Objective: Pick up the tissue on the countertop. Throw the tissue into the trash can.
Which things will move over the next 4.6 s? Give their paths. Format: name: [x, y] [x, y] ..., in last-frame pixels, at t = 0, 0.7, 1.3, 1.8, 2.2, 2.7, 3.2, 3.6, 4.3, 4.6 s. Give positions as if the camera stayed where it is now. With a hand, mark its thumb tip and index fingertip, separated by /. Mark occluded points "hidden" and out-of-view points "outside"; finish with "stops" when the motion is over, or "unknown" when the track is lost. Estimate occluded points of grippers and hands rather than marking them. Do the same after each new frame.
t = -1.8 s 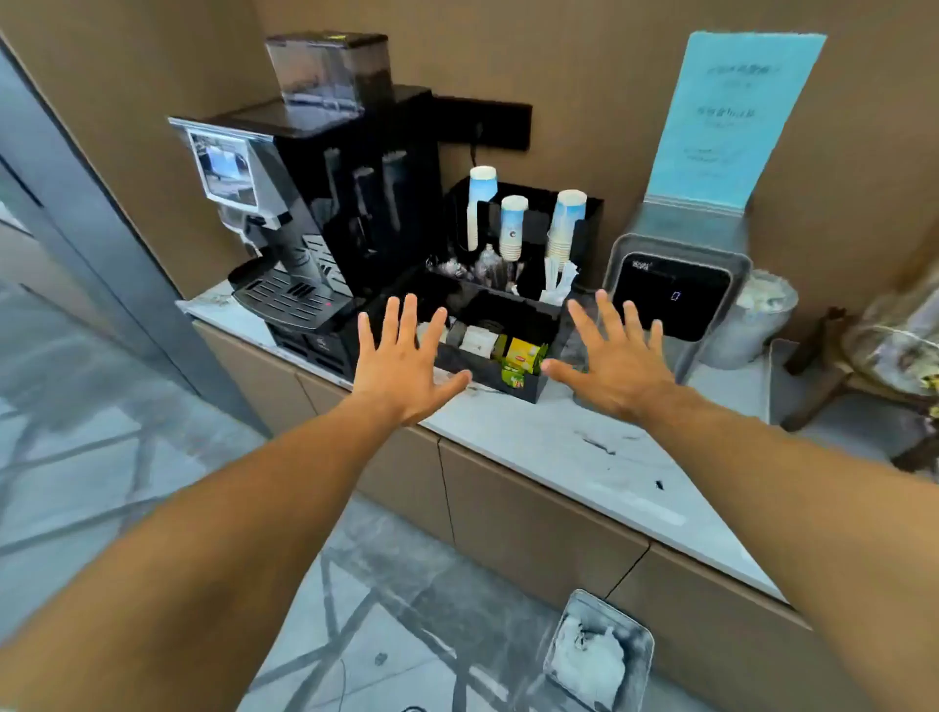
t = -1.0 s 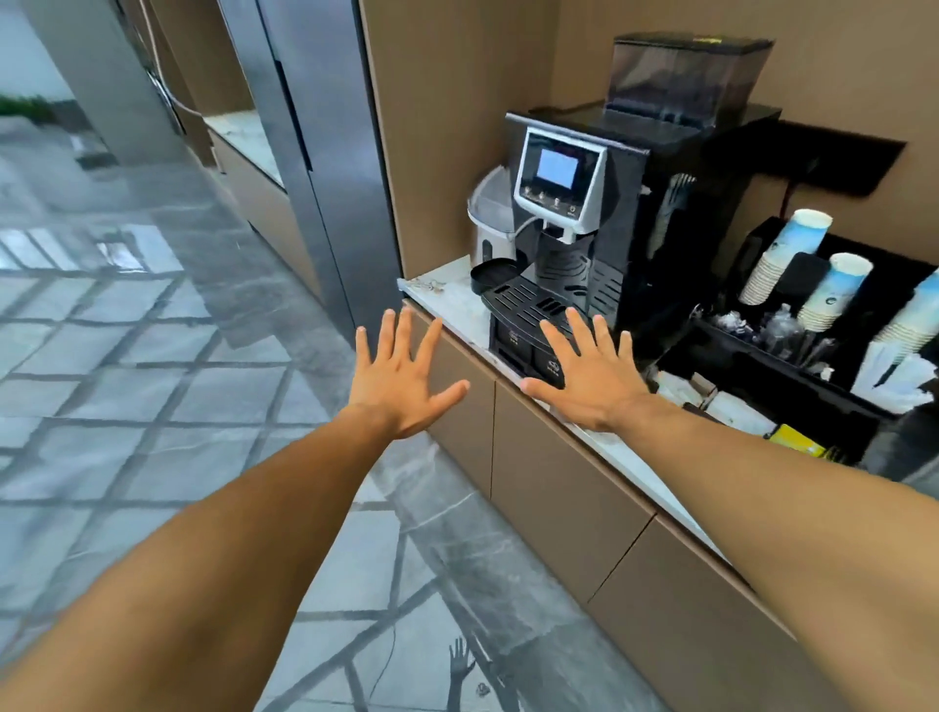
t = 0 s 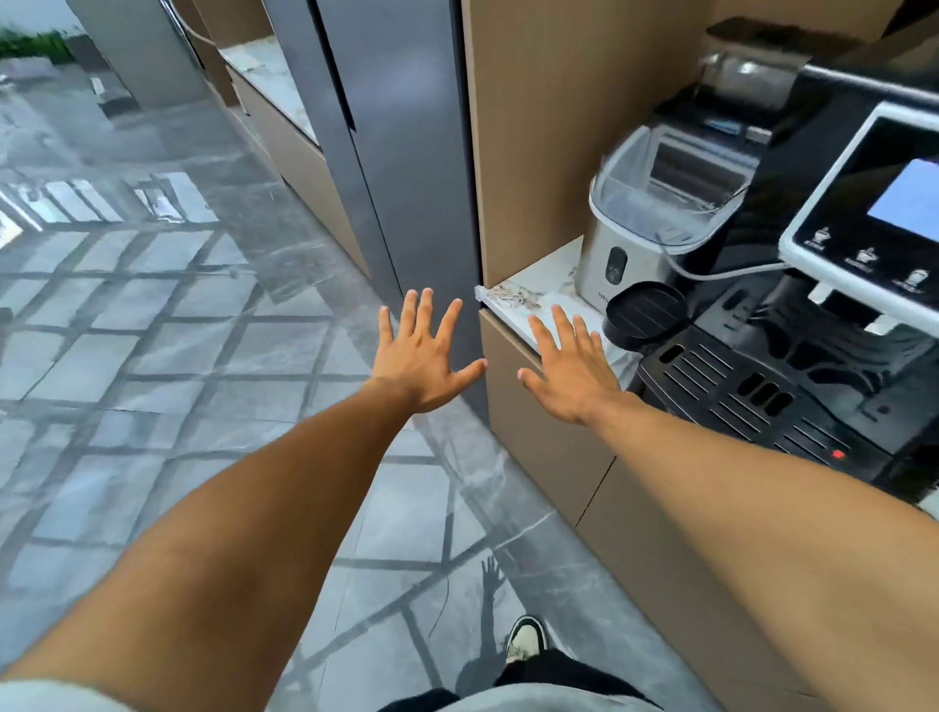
crumpled white tissue: [584, 320] [584, 320] [584, 320] [589, 336] [586, 334] [580, 342] [576, 345] [572, 344] [581, 419] [625, 554]
left hand: [484, 355]/[453, 296] [544, 323]/[546, 291] [558, 316]/[583, 310] [567, 325]/[582, 321] [556, 325]/[570, 326] [551, 315]/[561, 322] [552, 317]/[565, 320] [554, 322]/[561, 327] [565, 407]/[570, 415] [614, 525]/[618, 532]
right hand: [523, 367]/[537, 313] [571, 357]/[589, 321] [592, 365]/[597, 317] unknown

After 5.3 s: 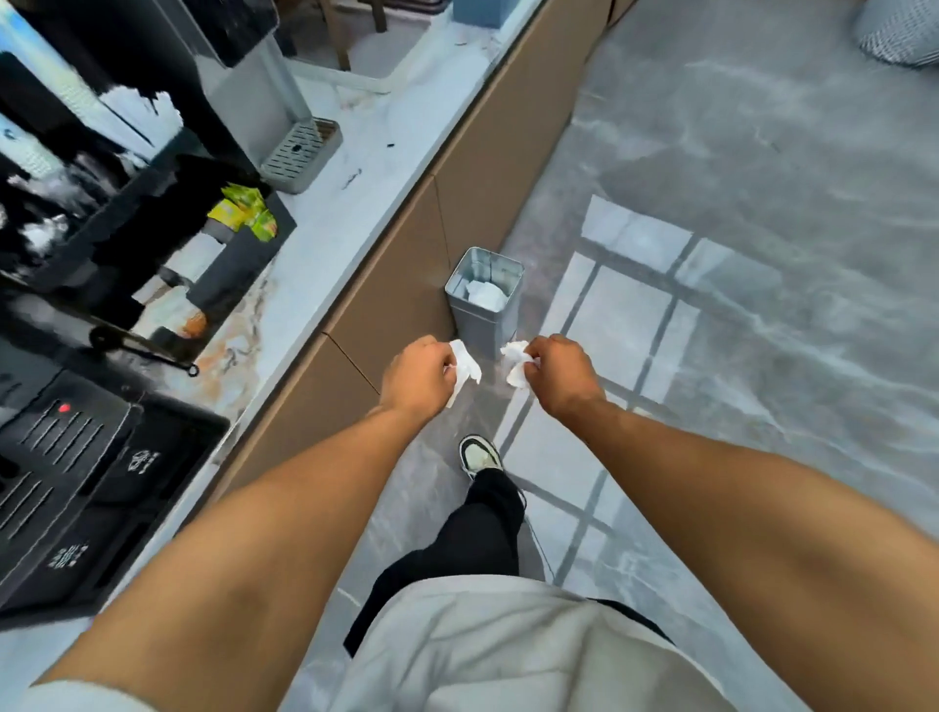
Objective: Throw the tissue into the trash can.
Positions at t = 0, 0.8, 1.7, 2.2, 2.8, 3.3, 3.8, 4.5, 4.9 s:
crumpled white tissue: [468, 364] [485, 234] [471, 237] [485, 283] [493, 304] stops
left hand: [447, 361]/[451, 365] [467, 207]/[471, 213] [465, 218]/[467, 224] [476, 272]/[477, 275] [480, 294]/[479, 299] [485, 274]/[476, 285] [488, 243]/[452, 254] [460, 171]/[418, 188] [439, 139]/[393, 147]
right hand: [541, 356]/[531, 355] [538, 196]/[533, 201] [499, 175]/[498, 179] [493, 240]/[491, 243] [494, 272]/[493, 274] [492, 270]/[480, 262] [481, 227]/[465, 223] [465, 159]/[440, 153] [457, 133]/[433, 124]

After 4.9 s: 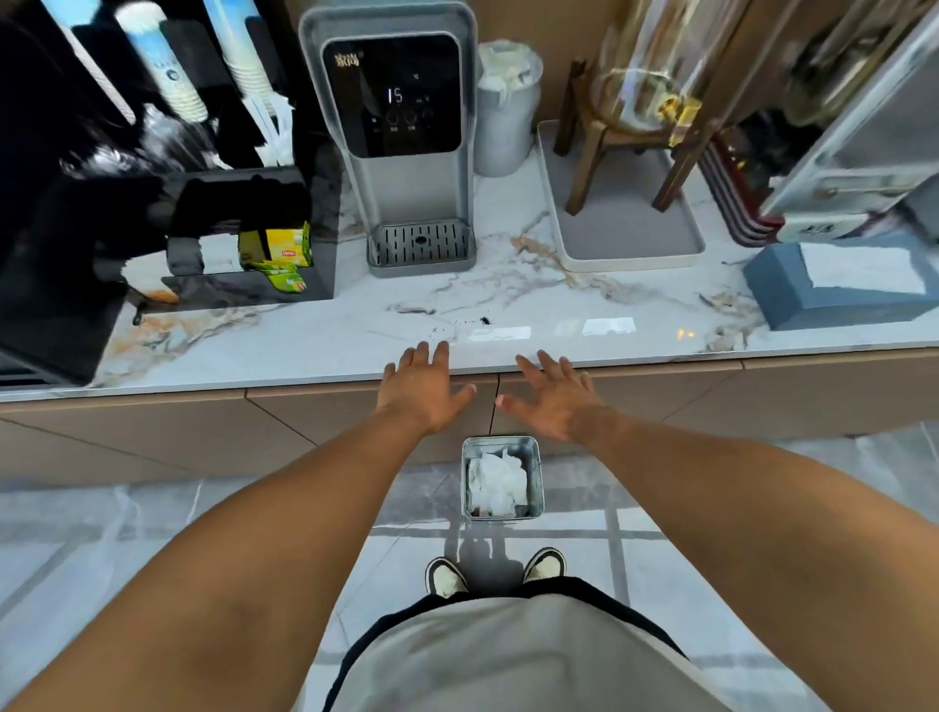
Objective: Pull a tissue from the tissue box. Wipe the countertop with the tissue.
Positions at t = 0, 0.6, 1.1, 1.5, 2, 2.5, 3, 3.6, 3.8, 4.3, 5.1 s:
flat white tissue sheet: [861, 267] [861, 267] [861, 267] [866, 264] [858, 267] [823, 257] [627, 268] [500, 283] [496, 285] [469, 289] [472, 283]
left hand: [473, 384]/[439, 339] [611, 339]/[584, 291] [806, 277]/[771, 246] [829, 266]/[820, 260] [822, 259]/[814, 257] [775, 244]/[769, 252] [579, 261]/[578, 260] [451, 279]/[457, 279] [450, 287]/[453, 283] [411, 304]/[403, 289] [405, 307]/[400, 288]
right hand: [499, 398]/[520, 355] [644, 327]/[677, 296] [871, 271]/[883, 259] [912, 289]/[917, 254] [909, 266]/[905, 258] [878, 247]/[858, 259] [677, 257]/[670, 272] [541, 266]/[537, 273] [536, 268]/[531, 271] [494, 286]/[491, 273] [492, 266]/[478, 267]

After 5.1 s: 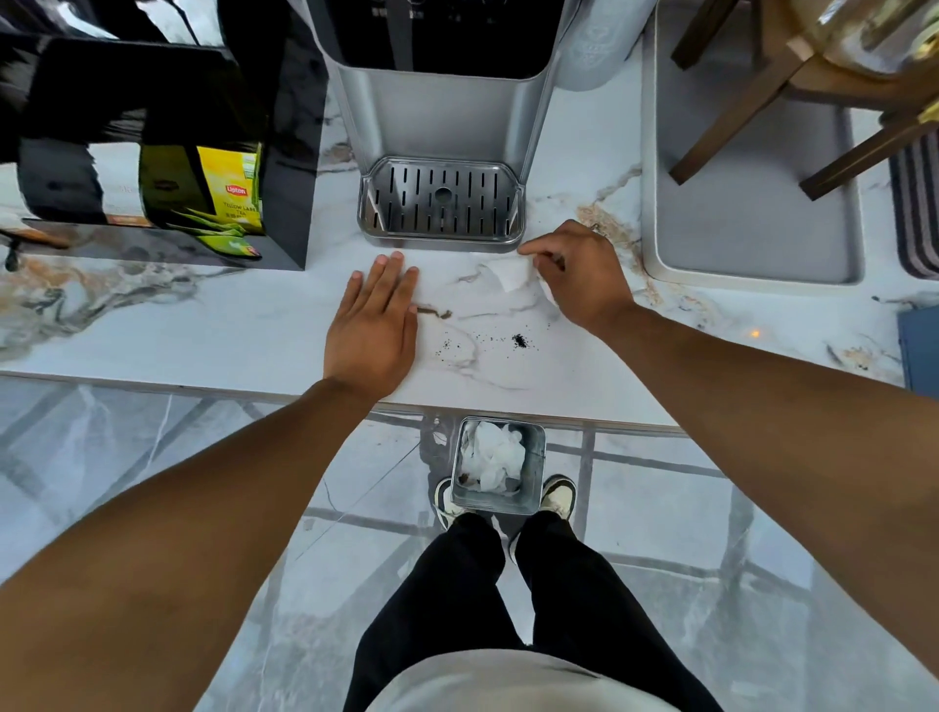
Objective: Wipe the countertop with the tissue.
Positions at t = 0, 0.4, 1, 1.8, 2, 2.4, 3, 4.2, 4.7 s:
flat white tissue sheet: [511, 273] [499, 306] [519, 383] [472, 294] [474, 329] [513, 426] [423, 298] [425, 274] [466, 422]
left hand: [408, 306]/[405, 267] [404, 309]/[402, 269] [403, 313]/[402, 272] [402, 309]/[402, 271] [402, 310]/[401, 271] [400, 310]/[401, 271] [393, 308]/[398, 272] [385, 311]/[394, 270] [383, 315]/[400, 273]
right hand: [545, 256]/[523, 252] [538, 301]/[516, 294] [561, 389]/[539, 379] [508, 288]/[487, 284] [512, 324]/[495, 319] [547, 415]/[527, 415] [456, 293]/[431, 291] [458, 278]/[439, 274] [499, 397]/[475, 416]

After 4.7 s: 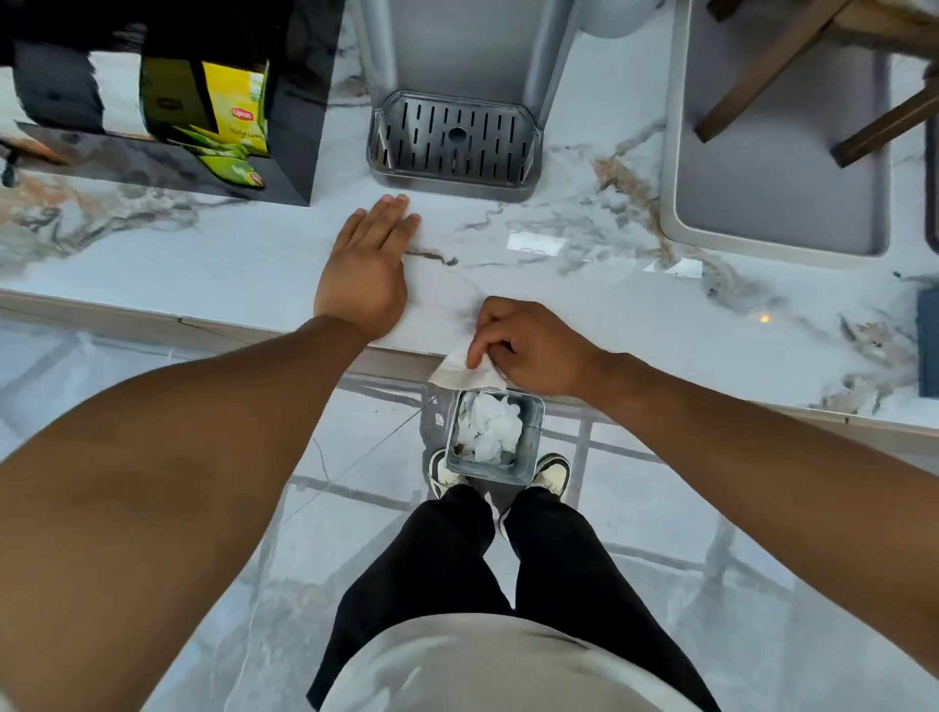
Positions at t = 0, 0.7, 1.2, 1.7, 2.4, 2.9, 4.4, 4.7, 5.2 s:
flat white tissue sheet: [465, 371] [514, 274] [594, 165] [554, 185] [454, 226] [376, 268] [540, 334] [547, 342] [551, 434]
left hand: [387, 258]/[407, 217] [388, 261]/[406, 220] [390, 261]/[408, 219] [392, 256]/[407, 218] [408, 278]/[415, 242] [376, 319]/[373, 284] [477, 317]/[472, 315] [477, 323]/[475, 323] [468, 427]/[478, 419]
right hand: [501, 348]/[475, 366] [554, 293]/[526, 292] [622, 177]/[593, 164] [573, 209]/[548, 195] [493, 247]/[467, 237] [425, 274]/[398, 274] [596, 335]/[604, 324] [605, 335]/[609, 337] [611, 415]/[604, 398]

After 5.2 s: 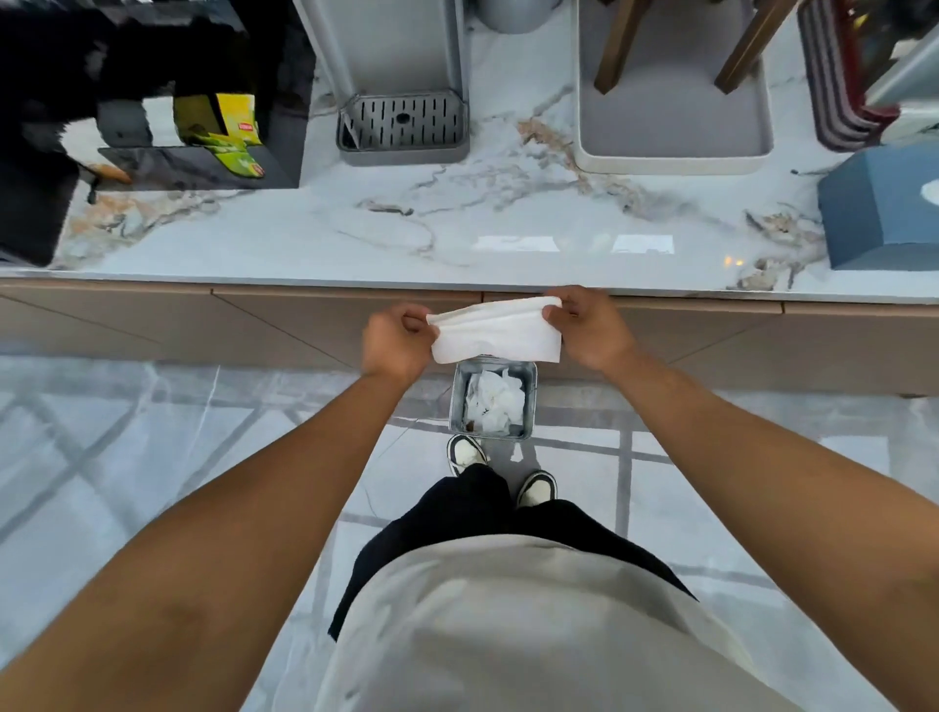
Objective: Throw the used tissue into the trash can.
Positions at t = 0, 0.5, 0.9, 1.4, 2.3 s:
flat white tissue sheet: [496, 330] [487, 401] [488, 409] [489, 398] [485, 390]
left hand: [428, 332]/[432, 320] [438, 389]/[438, 388] [453, 397]/[451, 395] [459, 396]/[457, 392] [463, 401]/[449, 379]
right hand: [547, 312]/[543, 302] [533, 396]/[528, 394] [527, 410]/[525, 412] [520, 396]/[517, 399] [519, 393]/[533, 363]

